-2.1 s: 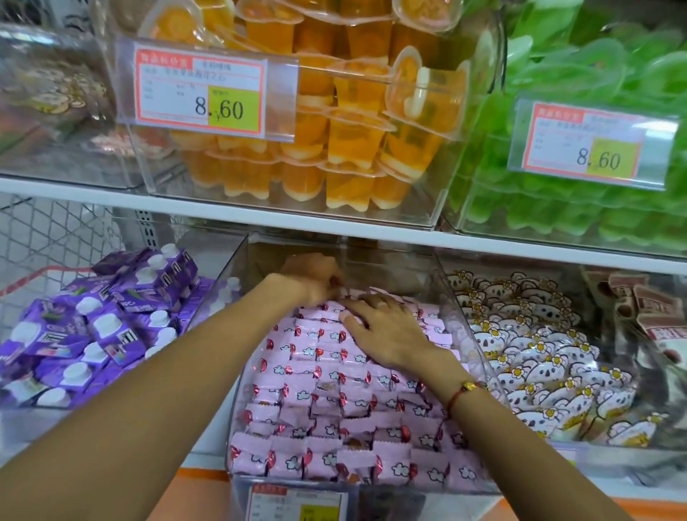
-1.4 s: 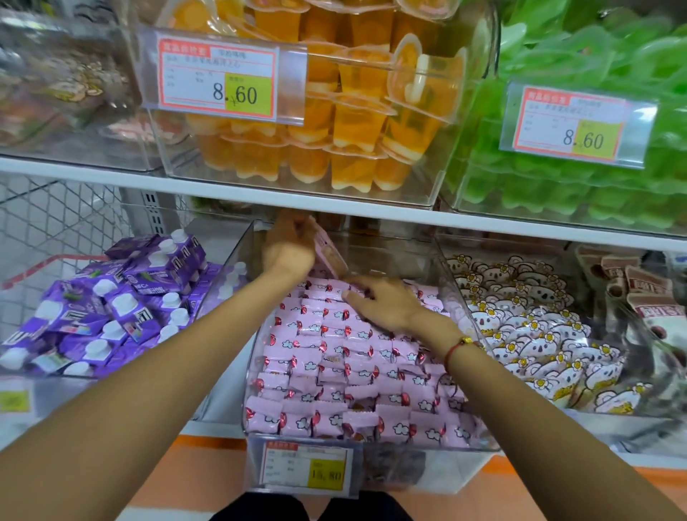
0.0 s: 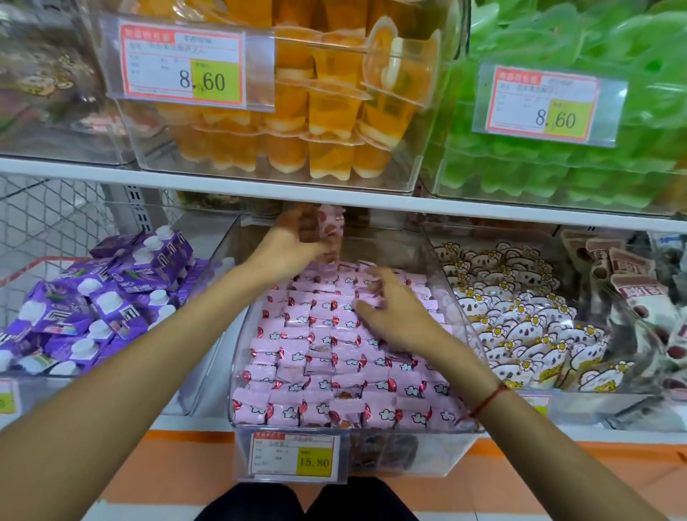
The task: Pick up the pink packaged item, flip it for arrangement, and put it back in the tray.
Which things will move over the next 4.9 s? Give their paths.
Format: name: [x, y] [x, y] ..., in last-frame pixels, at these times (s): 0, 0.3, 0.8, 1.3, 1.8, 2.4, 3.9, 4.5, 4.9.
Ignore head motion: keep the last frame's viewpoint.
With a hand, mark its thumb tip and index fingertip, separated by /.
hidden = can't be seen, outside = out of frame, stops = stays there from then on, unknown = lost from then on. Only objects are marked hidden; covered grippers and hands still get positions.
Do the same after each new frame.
pink snack packet: [330, 235] [330, 244] [327, 274] hidden hidden hidden hidden hidden hidden
pink snack packet: hidden hidden hidden [349, 270] [341, 241] [356, 263] [350, 258] hidden hidden
left hand: [340, 242]/[333, 218] [339, 251]/[328, 228] [321, 262]/[334, 254] [353, 254]/[352, 252] [338, 216]/[334, 225] [312, 237]/[316, 220] [323, 264]/[337, 247] [338, 266]/[349, 263] [362, 262]/[365, 262]
right hand: [352, 297]/[362, 282] [352, 307]/[356, 291] [358, 297]/[357, 280] [350, 300]/[349, 280] [351, 301]/[349, 281] [362, 266]/[364, 254] [347, 258]/[344, 244] [366, 287]/[367, 264] [364, 290]/[366, 278]

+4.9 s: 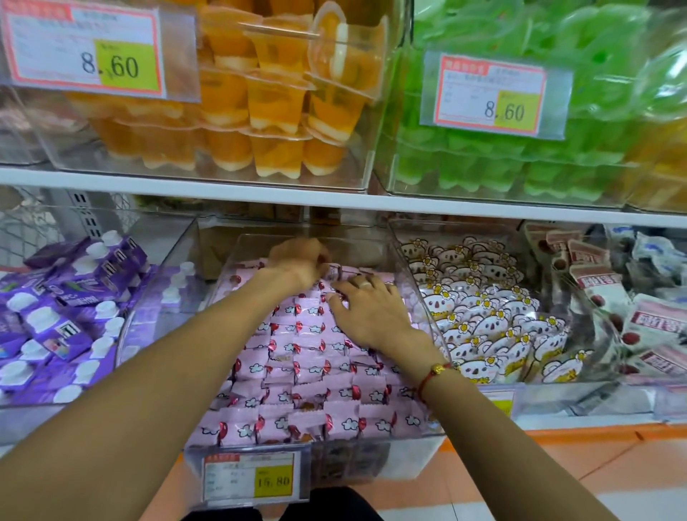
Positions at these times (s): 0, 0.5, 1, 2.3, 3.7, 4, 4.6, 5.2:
pink snack packet: [328, 271] [326, 264] [302, 251] [380, 240] hidden hidden hidden hidden
pink snack packet: hidden hidden hidden hidden hidden [345, 273] [348, 257] [311, 257]
left hand: [329, 262]/[332, 261] [323, 240]/[323, 247] [265, 223]/[274, 229] [321, 267]/[336, 259] [329, 261]/[341, 269] [349, 266]/[349, 264] [340, 223]/[336, 232] [268, 241]/[283, 245]
right hand: [330, 291]/[333, 278] [329, 295]/[330, 278] [323, 295]/[343, 256] [387, 246]/[391, 248] [341, 292]/[340, 277] [342, 291]/[341, 281] [342, 293]/[343, 280] [312, 294]/[329, 227]

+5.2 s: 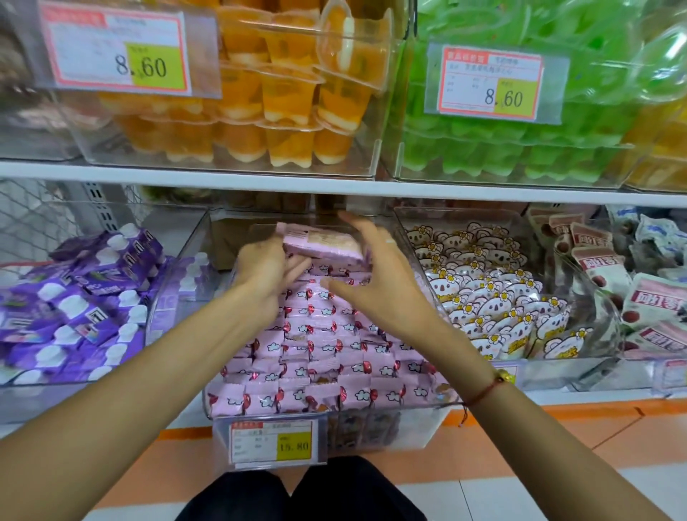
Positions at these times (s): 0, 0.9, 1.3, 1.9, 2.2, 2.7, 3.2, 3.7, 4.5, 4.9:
pink snack packet: [321, 244] [400, 233] [371, 232] [354, 258] hidden hidden hidden hidden hidden hidden
pink snack packet: hidden hidden hidden hidden hidden [366, 263] [361, 223] [368, 255] [409, 231] [372, 242]
left hand: [279, 229]/[294, 233] [331, 260]/[337, 223] [339, 259]/[345, 247] [334, 262]/[350, 248] [348, 254]/[355, 254] [375, 252]/[376, 247] [336, 200]/[335, 207] [322, 231]/[327, 239] [358, 262]/[352, 238] [349, 265]/[347, 261]
right hand: [323, 278]/[338, 214] [401, 230]/[414, 229] [373, 229]/[388, 219] [366, 256]/[351, 252] [410, 263]/[396, 248] [458, 286]/[451, 283] [455, 285]/[452, 283] [382, 267]/[386, 248] [412, 230]/[431, 214] [371, 248]/[367, 231]

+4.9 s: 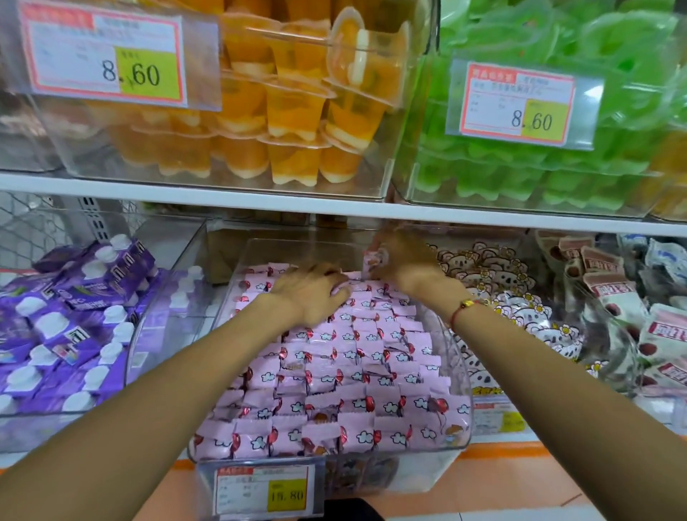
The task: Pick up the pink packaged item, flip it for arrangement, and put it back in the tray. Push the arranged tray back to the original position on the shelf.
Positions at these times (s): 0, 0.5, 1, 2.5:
clear tray of pink snacks: [330, 365] [330, 365] [327, 363] [308, 329]
pink snack packet: [376, 261] [375, 285] hidden hidden
left hand: [351, 285]/[349, 280] [360, 284]/[365, 280] [223, 334]/[200, 298] [203, 287]/[205, 282]
right hand: [374, 267]/[370, 249] [402, 273]/[385, 263] [437, 329]/[434, 319] [412, 305]/[419, 306]

